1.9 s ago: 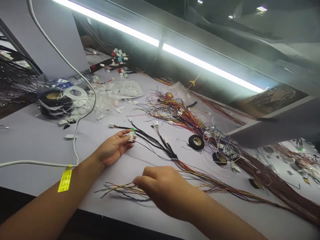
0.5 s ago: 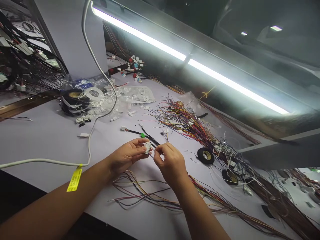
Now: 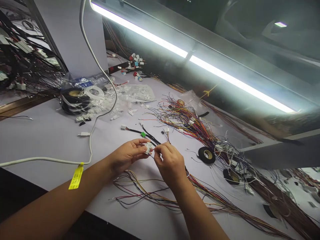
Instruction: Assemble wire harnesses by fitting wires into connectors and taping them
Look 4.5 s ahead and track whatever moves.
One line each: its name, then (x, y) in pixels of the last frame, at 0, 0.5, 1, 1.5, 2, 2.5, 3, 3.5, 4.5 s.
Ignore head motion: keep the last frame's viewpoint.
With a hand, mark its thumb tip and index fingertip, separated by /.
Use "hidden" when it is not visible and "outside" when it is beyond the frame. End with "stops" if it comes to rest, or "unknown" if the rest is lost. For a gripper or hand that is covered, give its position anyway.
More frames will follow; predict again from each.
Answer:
branched wire harness: (187, 173) (185, 171) (185, 170) (183, 171) (183, 170) (185, 172) (186, 171) (192, 178) (187, 174)
white multi-pin connector: (149, 148) (149, 150) (146, 145) (143, 142) (143, 142) (144, 143) (145, 144) (147, 148) (149, 149)
left hand: (141, 150)/(143, 144) (141, 152)/(143, 146) (138, 148)/(140, 142) (136, 145)/(137, 139) (135, 146)/(136, 138) (136, 145)/(138, 139) (137, 145)/(140, 141) (140, 150)/(143, 143) (142, 152)/(144, 142)
right hand: (152, 153)/(148, 156) (148, 153)/(146, 156) (148, 150)/(147, 153) (128, 185)/(127, 190) (155, 178)/(150, 180) (149, 208)/(150, 215) (153, 190)/(145, 188) (154, 155)/(152, 157) (150, 157)/(148, 161)

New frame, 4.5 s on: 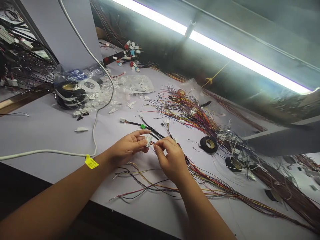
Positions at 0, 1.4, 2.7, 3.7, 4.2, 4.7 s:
branched wire harness: (188, 163) (184, 161) (188, 164) (184, 161) (184, 162) (196, 171)
left hand: (141, 143)/(143, 133) (143, 145)/(145, 140) (142, 144)/(143, 139) (140, 141)/(142, 137) stops
right hand: (151, 148)/(148, 152) (148, 147)/(147, 149) (149, 152)/(149, 152) (180, 201)/(165, 190) (174, 189)/(163, 178) (147, 150)/(139, 148)

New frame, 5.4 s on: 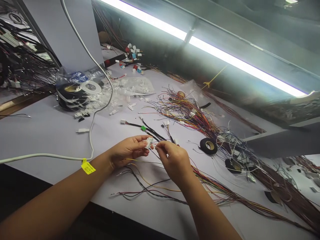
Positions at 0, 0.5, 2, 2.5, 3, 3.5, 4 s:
branched wire harness: (193, 169) (192, 169) (188, 166) (189, 176) (191, 187) (192, 180) (199, 193)
white multi-pin connector: (149, 143) (150, 145) (139, 139) (135, 143) (131, 147) (131, 149) (137, 147)
black tape roll: (209, 146) (209, 146) (209, 146) (209, 146) (209, 146) (205, 143) (158, 152)
left hand: (141, 146)/(146, 141) (143, 148)/(147, 143) (134, 140)/(137, 134) unknown
right hand: (152, 150)/(150, 151) (151, 151)/(149, 153) (133, 157)/(142, 132) unknown

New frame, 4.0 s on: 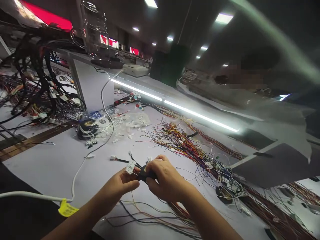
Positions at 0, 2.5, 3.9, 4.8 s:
branched wire harness: (173, 204) (137, 210) (176, 207) (184, 204)
white multi-pin connector: (130, 167) (140, 158) hidden (144, 149)
black tape roll: (146, 173) (145, 196) (168, 182) (180, 180)
left hand: (133, 184)/(134, 175) (139, 167)/(143, 167) unknown
right hand: (145, 182)/(140, 178) (146, 196)/(140, 185) (168, 183)/(170, 172) (174, 183)/(176, 174)

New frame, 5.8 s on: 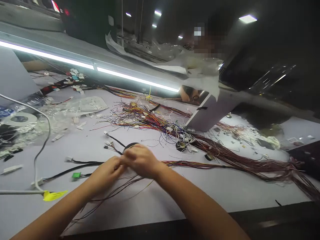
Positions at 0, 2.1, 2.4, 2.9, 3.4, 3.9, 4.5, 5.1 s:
branched wire harness: (145, 168) (127, 154) (131, 152) (121, 151) stops
white multi-pin connector: (106, 133) (102, 131) (103, 130) (105, 128) (106, 127) stops
black tape roll: (131, 148) (142, 146) stops
small white connector: hidden hidden (19, 150) (107, 133) (104, 133) (107, 132) stops
right hand: (117, 171)/(114, 169) (95, 143)/(94, 141) (100, 139)/(101, 135) (106, 134)/(106, 135) (97, 142)/(100, 144) (106, 136)/(107, 145) (105, 135)/(104, 137) (104, 137)/(105, 140)

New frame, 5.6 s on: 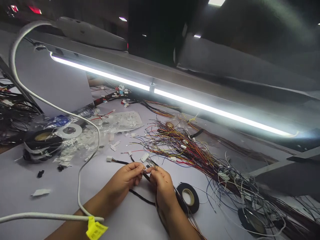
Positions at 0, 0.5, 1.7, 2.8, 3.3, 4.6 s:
small white connector: (146, 169) (142, 163) (144, 167) (143, 168) (142, 171) (144, 172)
left hand: (138, 169)/(138, 174) (133, 166)/(136, 160) (137, 170)/(136, 167) (136, 170)/(137, 168) (136, 167)/(137, 172) (139, 170)/(139, 174)
right hand: (145, 173)/(139, 175) (141, 172)/(141, 175) (142, 175)/(145, 180) (144, 171)/(141, 174) (140, 173)/(140, 176) (136, 176)/(141, 168)

